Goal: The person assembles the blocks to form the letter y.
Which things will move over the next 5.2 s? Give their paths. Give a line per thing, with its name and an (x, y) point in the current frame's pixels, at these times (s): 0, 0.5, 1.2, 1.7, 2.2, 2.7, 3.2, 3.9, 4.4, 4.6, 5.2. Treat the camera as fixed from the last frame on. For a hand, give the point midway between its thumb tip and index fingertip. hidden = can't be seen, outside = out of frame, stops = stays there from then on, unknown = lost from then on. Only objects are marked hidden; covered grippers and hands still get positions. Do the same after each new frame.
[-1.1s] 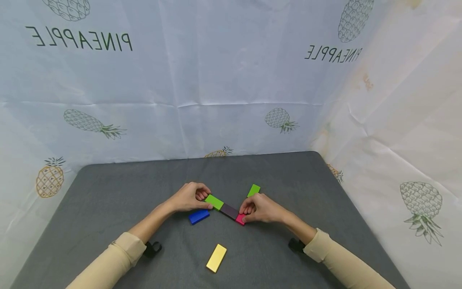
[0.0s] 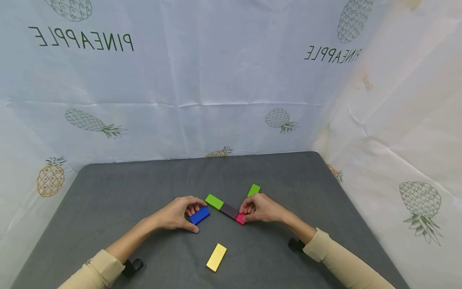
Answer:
blue rectangular block: (200, 216) (201, 217) (221, 228) (227, 231) (230, 231) (230, 232) (231, 233) (232, 232) stops
left hand: (201, 221) (202, 223) (222, 234) (231, 236) (232, 238) (228, 237) (226, 239) (229, 238) stops

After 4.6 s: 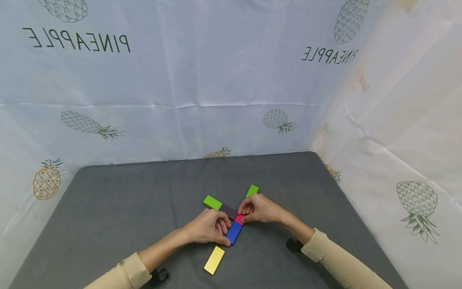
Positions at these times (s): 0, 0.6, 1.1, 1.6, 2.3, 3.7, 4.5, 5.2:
left hand: (229, 240) (230, 240) (217, 214) (206, 203) (206, 204) (211, 262) (216, 259) (217, 256)

